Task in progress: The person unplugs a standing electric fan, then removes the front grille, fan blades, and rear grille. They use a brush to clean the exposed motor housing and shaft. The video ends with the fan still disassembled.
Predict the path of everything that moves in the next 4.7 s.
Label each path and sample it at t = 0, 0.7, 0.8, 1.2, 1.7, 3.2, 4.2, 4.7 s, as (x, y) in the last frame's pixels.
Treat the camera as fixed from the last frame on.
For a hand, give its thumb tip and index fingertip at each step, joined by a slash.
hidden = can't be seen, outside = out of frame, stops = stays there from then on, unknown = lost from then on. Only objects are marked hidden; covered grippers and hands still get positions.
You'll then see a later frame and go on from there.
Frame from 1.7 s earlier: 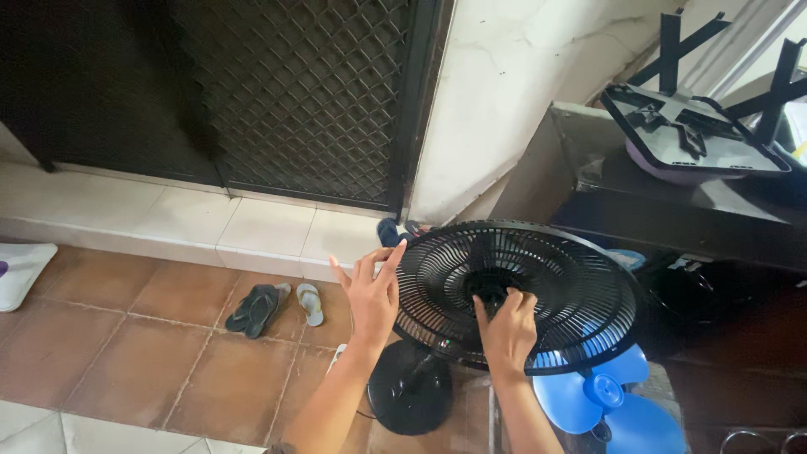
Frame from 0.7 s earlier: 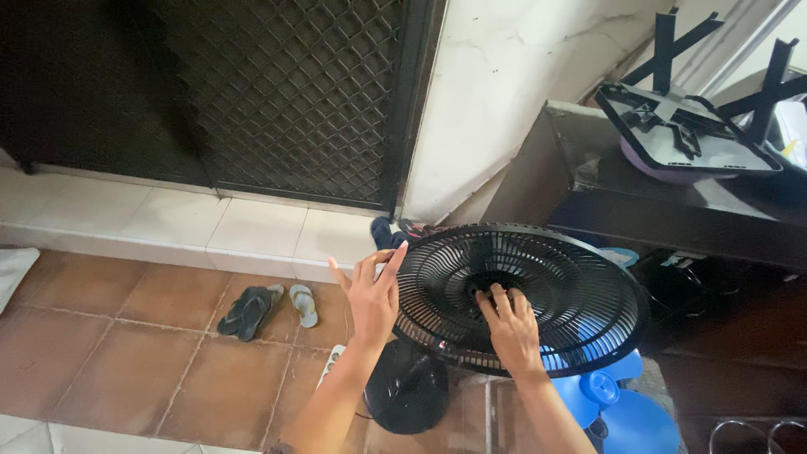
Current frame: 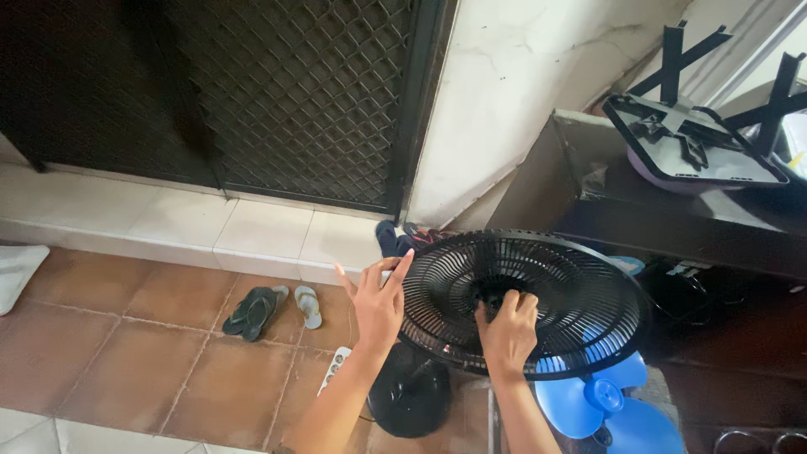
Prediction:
black plastic grille lock nut: (499, 300) (502, 303) (501, 302) (502, 300) (502, 304) (496, 322) (533, 382) (603, 434)
left hand: (398, 280)/(411, 252) (401, 282)/(413, 255) (401, 281)/(413, 255) (401, 281)/(413, 253) (402, 282)/(413, 256) (469, 343)/(478, 317) (521, 390)/(529, 370) (589, 442)/(594, 422)
right hand: (481, 305)/(508, 299) (483, 300)/(519, 296) (482, 298)/(514, 294) (493, 306)/(493, 296) (485, 307)/(513, 294) (489, 333)/(505, 307) (527, 403)/(547, 366) (598, 453)/(618, 418)

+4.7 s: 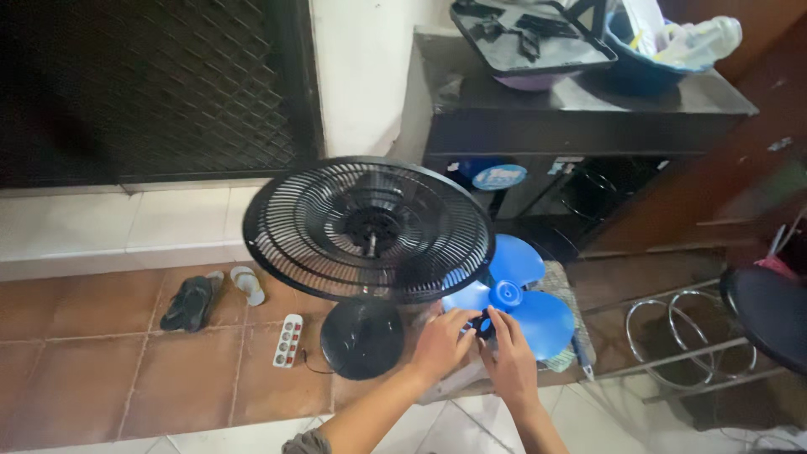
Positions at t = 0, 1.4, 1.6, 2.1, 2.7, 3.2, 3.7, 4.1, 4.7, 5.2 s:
black rear fan grille: (369, 228) (369, 228) (369, 228) (369, 228) (369, 228) (369, 228) (369, 228) (381, 229) (383, 232) (383, 239)
black plastic grille lock nut: (483, 324) (496, 345) (496, 345) (496, 345) (496, 345) (496, 345) hidden hidden hidden hidden
left hand: (473, 334)/(478, 317) (487, 349)/(491, 315) (487, 347)/(486, 308) (464, 337)/(467, 299) (394, 307)/(397, 272) (312, 265)/(301, 229) (273, 237)/(255, 204) (260, 229)/(257, 206) (254, 229)/(255, 216) (252, 235)/(254, 222)
right hand: (481, 342)/(492, 307) (506, 346)/(512, 317) (500, 344)/(513, 312) (474, 339)/(481, 303) (429, 309)/(437, 273) (411, 288)/(420, 254) (457, 262)/(499, 234) (487, 255)/(515, 233) (500, 257)/(508, 246) (502, 260)/(510, 248)

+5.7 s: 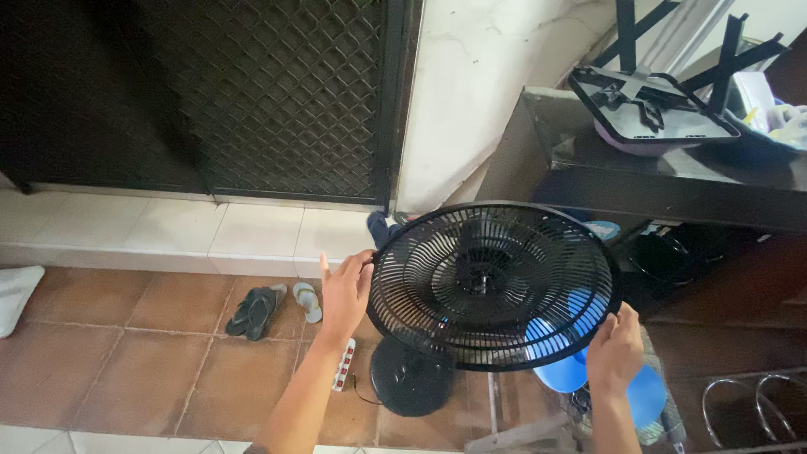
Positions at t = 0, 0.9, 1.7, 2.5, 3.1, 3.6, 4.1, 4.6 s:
black rear fan grille: (493, 285) (509, 315) (594, 378) (632, 375) (613, 352) stops
left hand: (369, 266)/(372, 254) (374, 286)/(375, 276) (466, 329)/(459, 321) (518, 349)/(507, 338) (513, 335)/(502, 325) (512, 329)/(502, 318) (517, 340)/(507, 318) (563, 376)/(553, 341)
right hand: (608, 315)/(616, 305) (640, 345)/(648, 332) (713, 443)/(739, 423) outside/(759, 430) (698, 420)/(724, 398) (684, 413)/(700, 394) (681, 413)/(693, 398) (682, 416)/(706, 399)

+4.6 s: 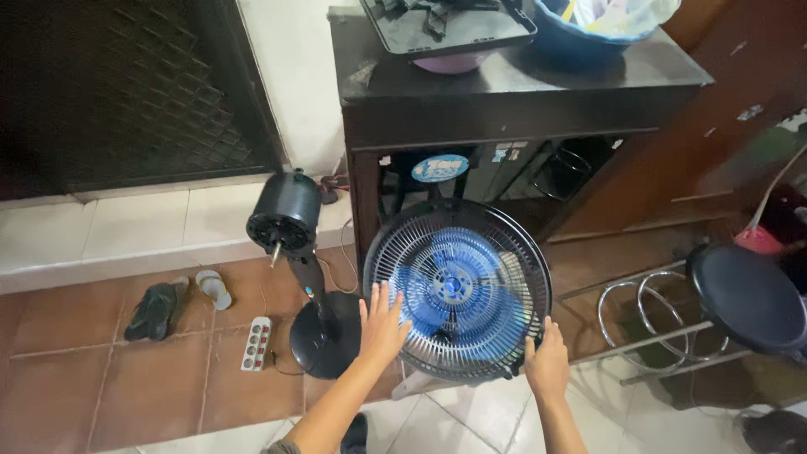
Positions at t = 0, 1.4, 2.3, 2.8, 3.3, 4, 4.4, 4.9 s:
blue-handled paintbrush: hidden (555, 348) (566, 354) (493, 348) (387, 332) (261, 269) (271, 295) (225, 256)
left hand: (410, 325)/(399, 292) (506, 389)/(508, 359) (542, 358)/(553, 337) (478, 344)/(484, 332) (384, 330)/(386, 321) (286, 300)/(286, 286) (288, 319)/(290, 305) (241, 298)/(239, 270)
right hand: (529, 338)/(550, 317) (558, 373)/(557, 364) (584, 367)/(590, 347) (498, 355)/(503, 341) (391, 337)/(397, 323) (297, 315)/(296, 298) (294, 336)/(288, 318) (254, 317)/(234, 301)

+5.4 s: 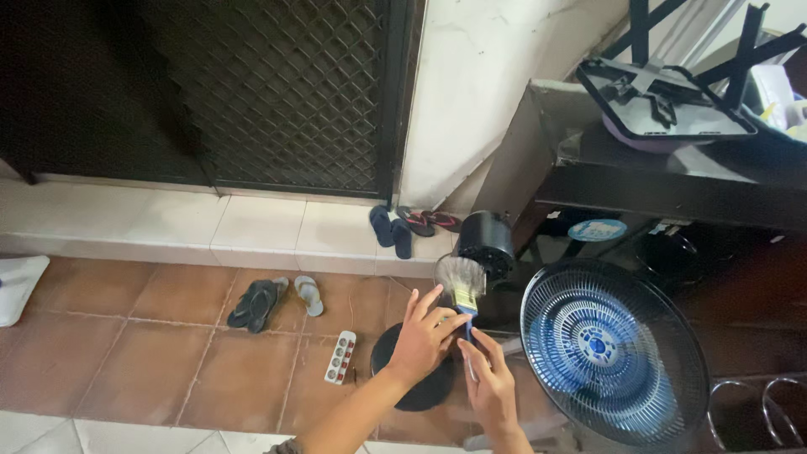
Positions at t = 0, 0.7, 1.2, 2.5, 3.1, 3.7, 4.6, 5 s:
blue-handled paintbrush: (465, 303) (497, 325) (479, 320) (469, 308) (507, 314) (511, 308) (473, 286) (463, 306)
left hand: (455, 336)/(468, 317) (477, 358)/(496, 334) (467, 354)/(479, 328) (459, 339)/(469, 316) (492, 346)/(509, 323) (496, 348)/(511, 325) (457, 324)/(469, 302) (450, 331)/(458, 318)
right hand: (468, 357)/(463, 341) (499, 370)/(498, 354) (483, 362)/(477, 346) (475, 354)/(469, 339) (509, 364)/(504, 346) (514, 365)/(510, 347) (476, 349)/(467, 332) (462, 358)/(456, 342)

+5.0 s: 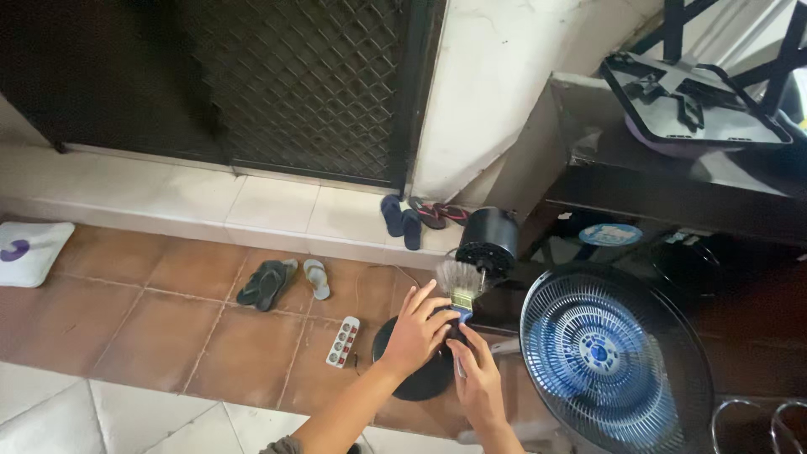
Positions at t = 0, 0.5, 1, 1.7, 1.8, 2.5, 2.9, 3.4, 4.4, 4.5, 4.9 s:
blue-handled paintbrush: (462, 304) (468, 316) (466, 320) (458, 290) (455, 298) (471, 277) (471, 258) (519, 257) (444, 243) (458, 229) (493, 244)
left hand: (447, 329)/(455, 316) (455, 335)/(462, 320) (447, 342)/(463, 318) (440, 316)/(454, 293) (436, 324)/(452, 299) (453, 307)/(467, 283) (460, 290)/(472, 265) (501, 282)/(524, 258) (434, 265)/(444, 240) (439, 259)/(449, 234) (468, 273)/(485, 251)
right hand: (457, 357)/(451, 340) (467, 367)/(461, 351) (462, 359)/(457, 345) (452, 343)/(446, 328) (451, 349)/(445, 333) (467, 336)/(462, 320) (472, 316)/(473, 301) (514, 301)/(517, 286) (444, 274)/(444, 260) (451, 276)/(449, 259) (484, 286)/(486, 272)

